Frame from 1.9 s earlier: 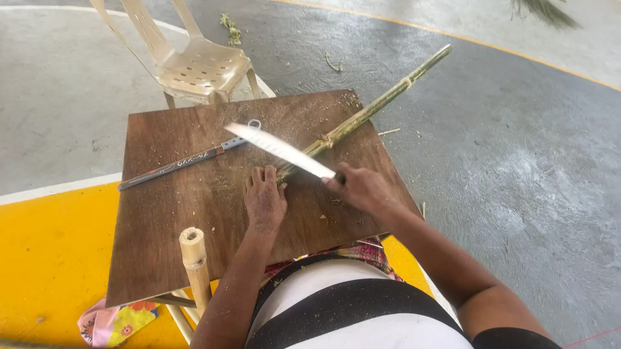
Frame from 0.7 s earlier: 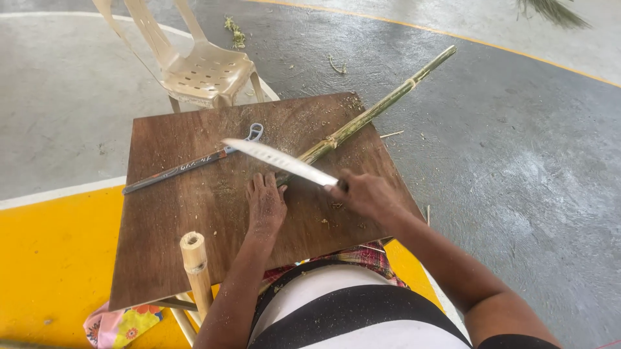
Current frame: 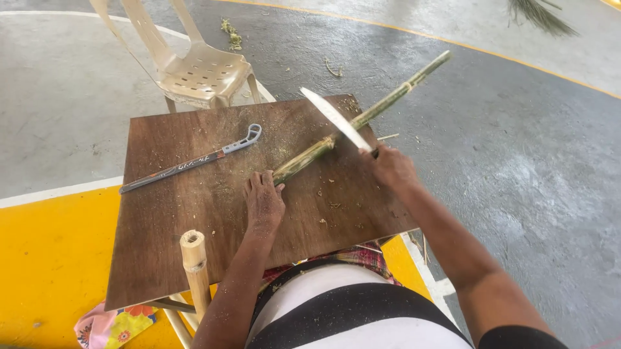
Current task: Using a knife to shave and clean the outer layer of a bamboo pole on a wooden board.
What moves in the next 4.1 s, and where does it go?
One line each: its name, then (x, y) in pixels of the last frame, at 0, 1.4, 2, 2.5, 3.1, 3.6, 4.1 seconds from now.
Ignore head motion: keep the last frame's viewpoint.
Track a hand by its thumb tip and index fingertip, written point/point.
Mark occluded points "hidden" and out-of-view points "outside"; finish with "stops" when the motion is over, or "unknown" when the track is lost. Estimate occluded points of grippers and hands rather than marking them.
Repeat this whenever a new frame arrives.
large knife with perforated blade: (344, 126) (296, 170) (393, 118) (286, 169) (317, 139) (321, 141) (289, 167)
right hand: (360, 153)/(374, 158) (337, 192)/(347, 184) (402, 137)/(414, 149) (323, 191)/(337, 187) (340, 164)/(358, 165) (349, 169)/(363, 172) (324, 192)/(340, 189)

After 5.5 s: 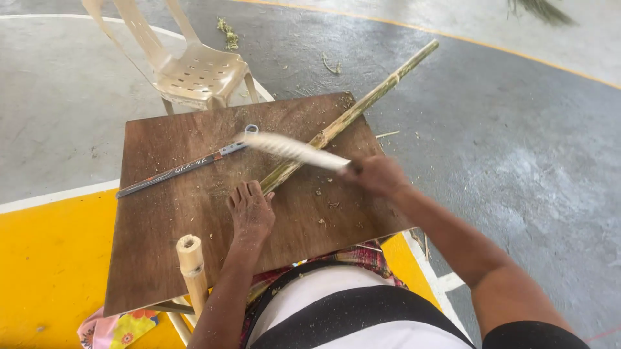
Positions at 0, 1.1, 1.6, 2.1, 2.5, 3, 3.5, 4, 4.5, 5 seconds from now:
large knife with perforated blade: (308, 155) (314, 139) (293, 163) (286, 171) (295, 155) (285, 167) (290, 161) (319, 126) (309, 136) (335, 122)
right hand: (346, 169)/(360, 161) (340, 164)/(355, 171) (334, 179)/(349, 180) (325, 186)/(340, 182) (328, 176)/(342, 179) (326, 182)/(338, 180) (328, 182)/(340, 180) (348, 153)/(357, 157) (334, 160)/(347, 166) (351, 145)/(365, 151)

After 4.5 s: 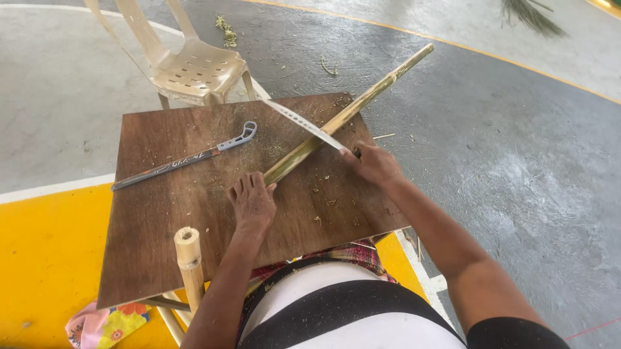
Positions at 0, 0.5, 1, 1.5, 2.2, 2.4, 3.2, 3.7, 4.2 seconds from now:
large knife with perforated blade: (314, 130) (342, 116) (331, 117) (343, 113) (354, 113) (353, 117) (301, 161) (367, 120) (330, 148)
long green bamboo pole: (341, 119) (339, 120) (342, 119) (341, 123) (343, 125) (344, 128) (350, 129) (349, 130) (344, 132)
left hand: (272, 186)/(261, 179) (273, 186)/(258, 175) (270, 187)/(256, 175) (269, 187)/(254, 175) (271, 187)/(249, 168) (267, 184)/(254, 171) (267, 192)/(257, 173) (274, 184)/(259, 170) (270, 186)/(241, 164)
right hand: (339, 154)/(352, 161) (357, 139)/(371, 146) (354, 144)/(367, 151) (355, 140)/(371, 145) (373, 142)/(387, 147) (369, 146)/(383, 155) (336, 184)/(352, 184) (383, 151)/(400, 152) (358, 175)/(374, 182)

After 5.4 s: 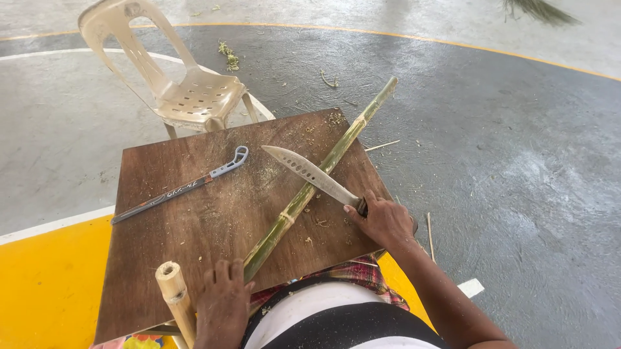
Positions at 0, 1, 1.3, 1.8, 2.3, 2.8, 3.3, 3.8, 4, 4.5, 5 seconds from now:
large knife with perforated blade: (323, 181) (297, 202) (425, 130) (362, 165) (340, 190) (397, 178) (402, 199) (335, 239) (356, 155) (319, 161) (370, 158)
long green bamboo pole: (309, 190) (309, 194) (311, 195) (300, 187) (245, 167) (255, 184) (257, 185) (259, 185) (243, 159) (235, 146) (242, 160)
left hand: (251, 285)/(236, 263) (269, 271)/(250, 253) (269, 271)/(253, 251) (266, 248)/(253, 242) (166, 198)/(145, 200) (150, 244)/(145, 264) (162, 260)/(145, 278) (188, 282)/(180, 288) (176, 269)/(169, 283) (171, 250)/(170, 267) (165, 261)/(155, 272)
right hand: (346, 209)/(370, 207) (329, 220)/(341, 203) (429, 146)/(431, 171) (394, 203)/(404, 192) (386, 218)/(389, 210) (426, 208)/(441, 202) (443, 234)/(459, 231) (378, 257)/(390, 244) (381, 172)/(397, 176) (351, 174)/(367, 171) (400, 175)/(416, 176)

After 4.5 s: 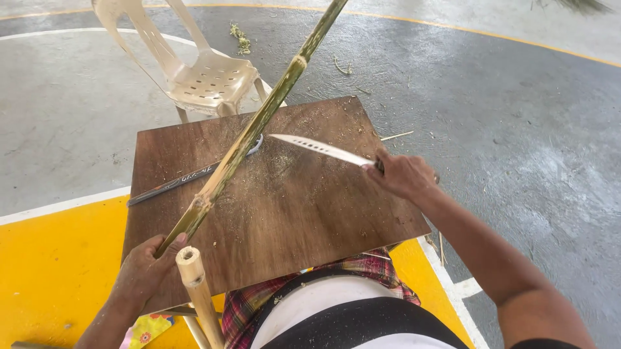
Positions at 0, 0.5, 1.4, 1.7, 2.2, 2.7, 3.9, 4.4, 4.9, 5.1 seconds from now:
large knife with perforated blade: (335, 152) (387, 152) (324, 140) (319, 143) (337, 123) (334, 119) (311, 125) (307, 124) (313, 114) (322, 103)
long green bamboo pole: (250, 134) (256, 149) (272, 174) (274, 170) (263, 188) (279, 180) (284, 188) stops
left hand: (184, 237)/(182, 253) (179, 247)/(168, 257) (182, 240)/(174, 218) (265, 193)/(263, 172) (247, 214)/(256, 187) (302, 185)/(301, 159) (293, 191)/(288, 167) stops
right hand: (367, 168)/(384, 165) (419, 170)/(435, 172) (342, 165)/(361, 155) (338, 166)/(357, 149) (354, 148)/(365, 143) (347, 139)/(364, 127) (332, 130)/(349, 141) (324, 129)/(344, 138) (328, 125)/(347, 137) (333, 121)/(349, 133)

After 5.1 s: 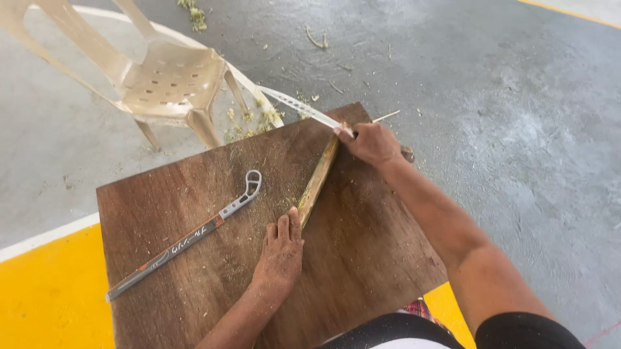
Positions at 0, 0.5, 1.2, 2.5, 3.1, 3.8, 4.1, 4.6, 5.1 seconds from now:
large knife with perforated blade: (316, 114) (304, 162) (313, 148) (323, 136) (316, 140) (312, 149) (302, 152) (331, 115) (334, 141)
right hand: (335, 140)/(354, 148) (334, 167)/(348, 167) (341, 155)/(363, 163) (344, 149)/(357, 147) (340, 151)/(360, 157) (340, 159)/(357, 161) (331, 161)/(351, 167) (345, 134)/(363, 146) (348, 165)/(367, 136)

